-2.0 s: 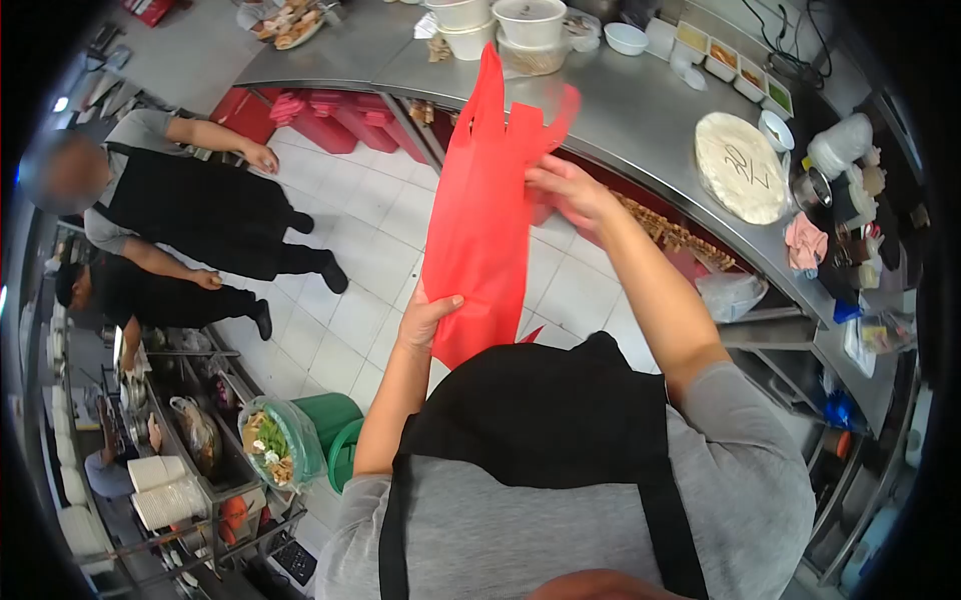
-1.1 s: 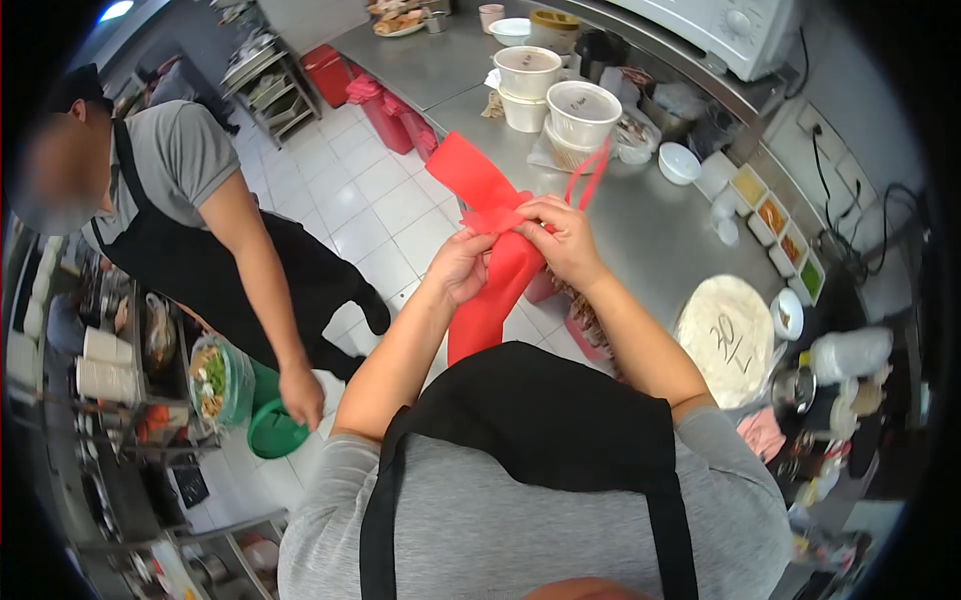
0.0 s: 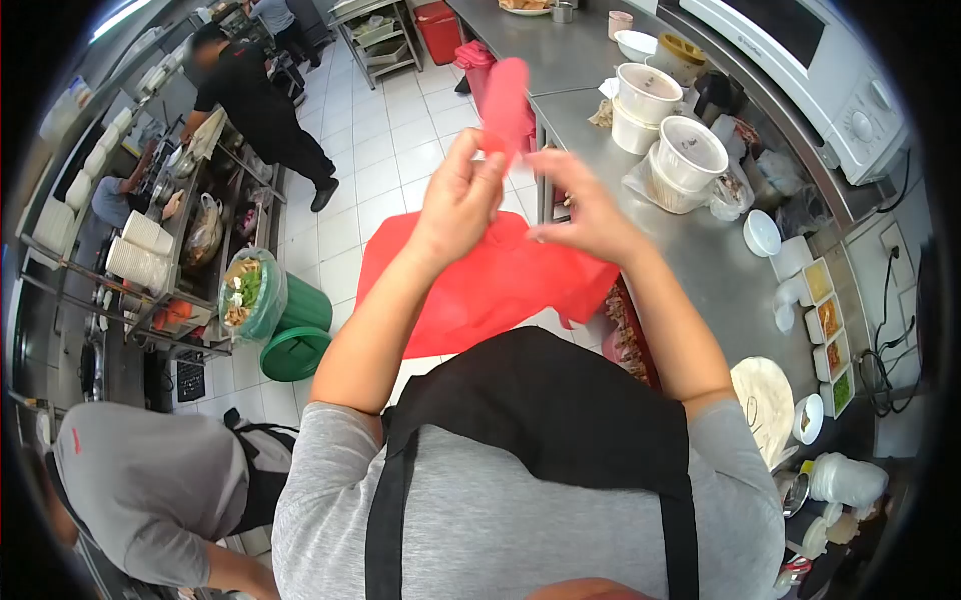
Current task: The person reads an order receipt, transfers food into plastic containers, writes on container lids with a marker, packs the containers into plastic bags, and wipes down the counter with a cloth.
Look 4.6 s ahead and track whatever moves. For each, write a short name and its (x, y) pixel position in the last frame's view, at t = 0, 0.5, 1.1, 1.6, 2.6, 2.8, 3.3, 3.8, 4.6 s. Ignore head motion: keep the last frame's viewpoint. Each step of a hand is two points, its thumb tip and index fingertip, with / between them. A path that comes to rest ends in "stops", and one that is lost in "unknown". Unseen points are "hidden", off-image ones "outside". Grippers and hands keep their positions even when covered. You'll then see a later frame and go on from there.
red plastic bag: (483, 277) (452, 221) (441, 232) (476, 203) (580, 255) (538, 280) (605, 260) (663, 269) (560, 151)
left hand: (505, 160)/(500, 157) (433, 219)/(429, 208) (434, 232)/(441, 208) (447, 238)/(437, 199) (487, 269)/(489, 246) (449, 255)/(446, 241) (504, 256)/(497, 230) (596, 256)/(616, 251) (470, 143)/(481, 92)
right hand: (541, 208)/(533, 190) (462, 257)/(472, 218) (536, 200)/(541, 192) (539, 164)/(529, 159) (676, 228)/(678, 198) (605, 291)/(582, 234) (692, 244)/(696, 209) (724, 288)/(731, 259) (726, 157)/(722, 166)

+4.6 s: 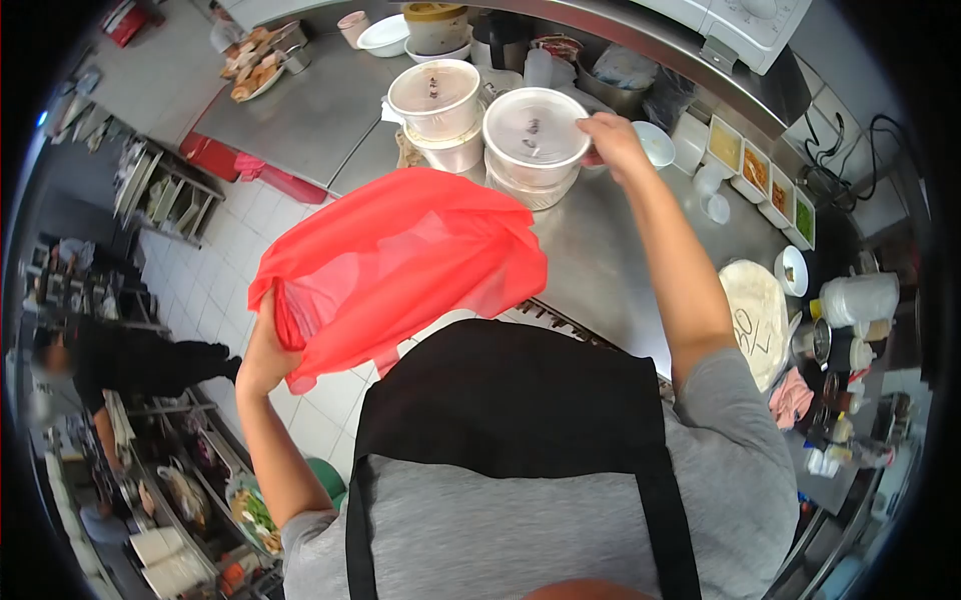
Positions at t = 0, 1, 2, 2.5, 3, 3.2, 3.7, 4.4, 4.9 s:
red plastic bag: (402, 270) (425, 255) (308, 269) (470, 188) (471, 230) (465, 222) (500, 233) (491, 213) (487, 226)
white lidded tub: (535, 135) (667, 199) stops
clear food container wrapped in plastic: (532, 183) (525, 155) (566, 226) (552, 251) (540, 205) (545, 209) (545, 200) (554, 213) (554, 213)
left hand: (318, 354)/(277, 279) (364, 342)/(327, 259) (333, 351)/(258, 300) (463, 260)/(417, 192) (416, 260)/(390, 217) (438, 259)/(424, 224) (512, 279)/(503, 267) (443, 218)/(443, 188) (424, 238)/(433, 205)
right hand: (578, 118)/(577, 129) (536, 160)/(517, 146) (592, 200)/(568, 188) (578, 199)/(545, 185) (554, 184)/(539, 170) (558, 184)/(550, 176) (555, 176)/(545, 166) (530, 124)/(527, 124) (474, 129)/(469, 129)

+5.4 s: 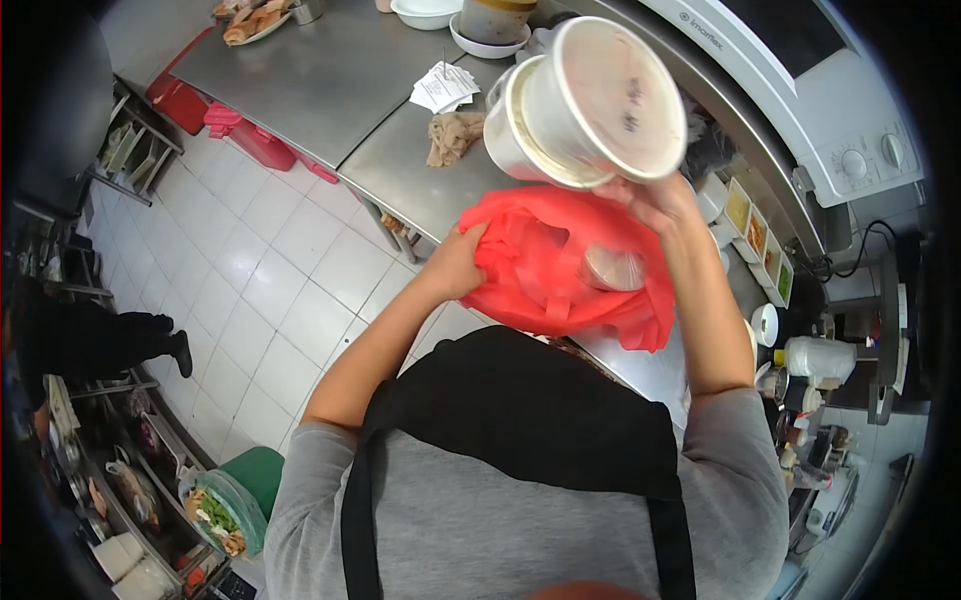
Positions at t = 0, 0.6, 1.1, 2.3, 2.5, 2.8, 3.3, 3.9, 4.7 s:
red plastic bag: (559, 267) (607, 247) (609, 247) (579, 276) (591, 270) (584, 259) (587, 214) (603, 219) (621, 183)
white lidded tub: (695, 257) (695, 257) (692, 259) (696, 272) (680, 239) (735, 258) (735, 258) (735, 258) hidden
stack of two white lidded tubs: (593, 108) (536, 242) (558, 228) (558, 228) (558, 228) (558, 228) (558, 228) (558, 228) hidden
left hand: (480, 269)/(484, 214) (461, 226)/(451, 163) (580, 337)/(613, 316) (755, 217)/(759, 220) (760, 222)/(765, 220) (597, 198)/(600, 196) (502, 130)/(528, 100) (565, 208)/(626, 205) outside
right hand: (621, 141)/(601, 134) (560, 277)/(561, 263) (712, 278)/(701, 294) (708, 249)/(703, 261) (686, 220)/(681, 230) (665, 313)/(673, 290) (523, 168)/(523, 160) (718, 261)/(740, 243) (902, 223)/(904, 208)

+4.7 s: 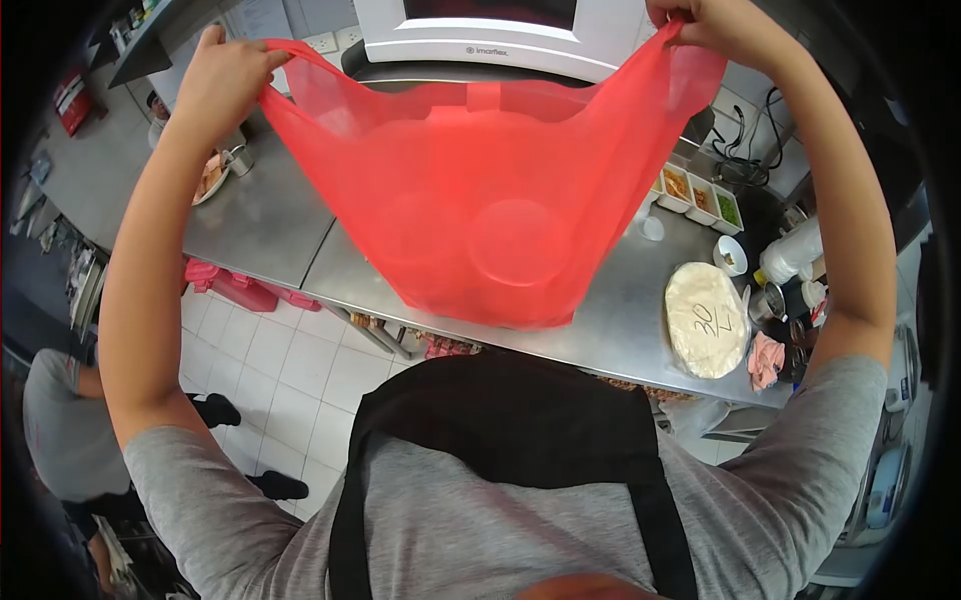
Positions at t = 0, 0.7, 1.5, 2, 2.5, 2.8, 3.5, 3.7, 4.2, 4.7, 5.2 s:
red plastic bag: (483, 202) (494, 191) (504, 204) (504, 204) (504, 204) (504, 204) (504, 204) (504, 204) (503, 223) (492, 210) (488, 222)
paper order receipt: hidden hidden (620, 307) (775, 373) (761, 341) (763, 361) (681, 337) (673, 153) (429, 222) (431, 234) (525, 209)
left hand: (251, 82)/(277, 54) (338, 104)/(354, 7) (612, 328)/(592, 279) (767, 393)/(758, 356) (751, 344)/(746, 326) (750, 363)/(751, 349) (608, 369)/(608, 336) (478, 194)/(472, 142) (414, 265)/(421, 262) (413, 280)/(432, 271) (311, 241)/(320, 218)

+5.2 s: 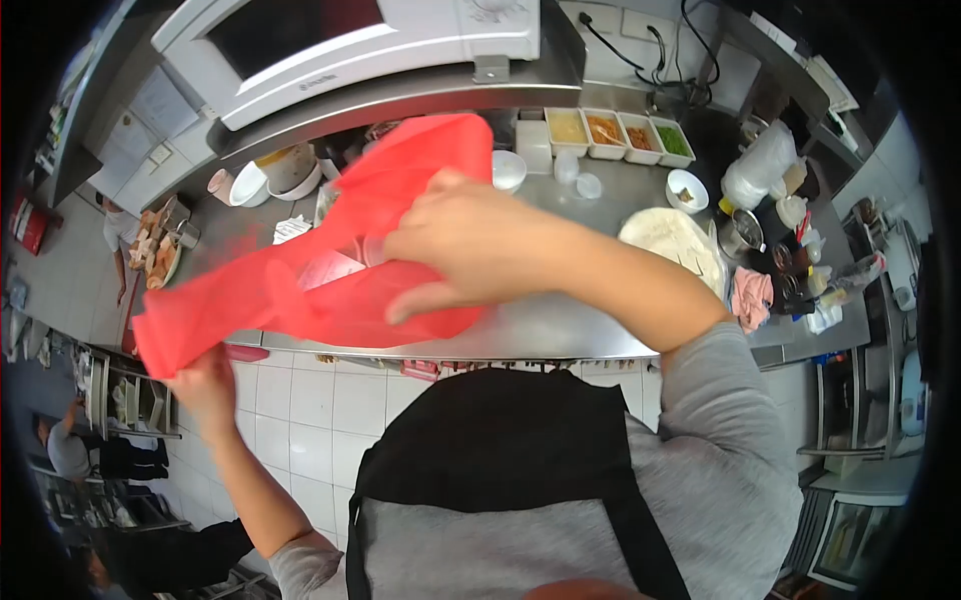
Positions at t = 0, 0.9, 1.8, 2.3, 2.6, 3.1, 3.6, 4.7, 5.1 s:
red plastic bag: (368, 255) (383, 277) (383, 277) (383, 277) (370, 295) (385, 275) (361, 258) (405, 273) (775, 391)
clear plastic utensil packet: hidden hidden hidden (568, 222) (307, 308) hidden hidden hidden hidden
left hand: (212, 336)/(208, 318) (184, 459)/(184, 463) (324, 446)/(315, 445) (351, 364)/(349, 356) (366, 395)/(366, 386) (261, 358)/(237, 345) (99, 299)/(94, 278) (354, 394)/(390, 362) (549, 447)/(593, 423)
right hand: (407, 303)/(405, 259) (641, 147)/(637, 142) (460, 99)/(454, 89) (610, 169)/(616, 165) (350, 187)/(287, 156) (436, 338)/(428, 322) (556, 37)/(539, 30) (217, 66)/outside unknown

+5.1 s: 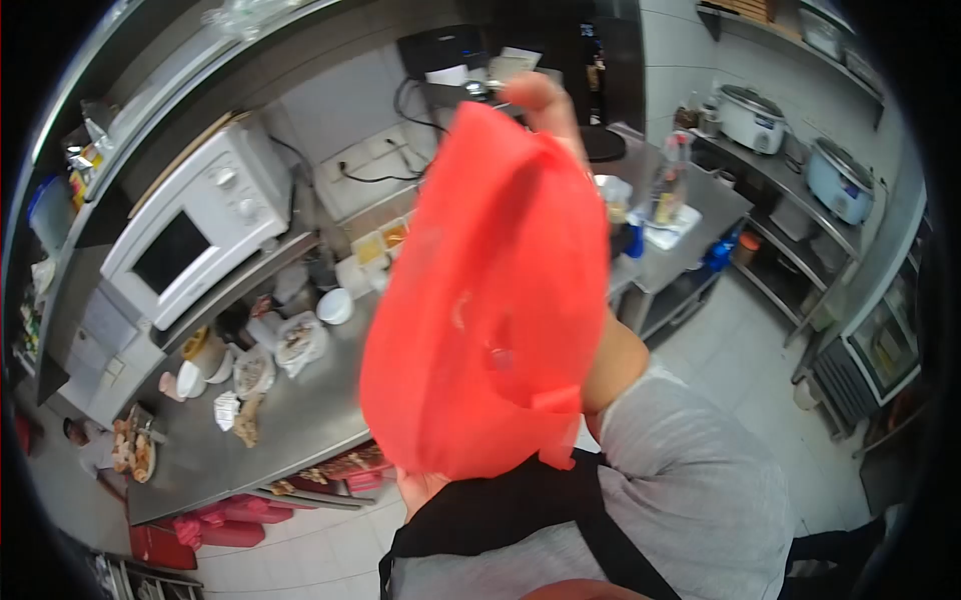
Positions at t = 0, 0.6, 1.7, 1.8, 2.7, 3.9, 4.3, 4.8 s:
red plastic bag: (480, 307) (846, 338) (778, 154) (761, 135) (595, 110) (642, 105) stops
clear bag of red-capped bottles: (670, 183) (670, 183) (670, 183) (670, 183) (670, 203) (667, 176) stops
left hand: (390, 453)/(423, 426) (681, 363)/(697, 375) (676, 242)/(672, 238) (671, 242)/(665, 237) (662, 250)/(652, 254) (665, 238)/(654, 234) (666, 235)/(653, 233) (692, 348)/(678, 355)
right hand: (507, 142)/(505, 95) (901, 299)/(910, 266) (768, 63)/(768, 52) (744, 53)/(744, 42) (589, 54)/(583, 48) (635, 156)/(634, 152) (662, 130)/(654, 131) (660, 83)/(647, 55)

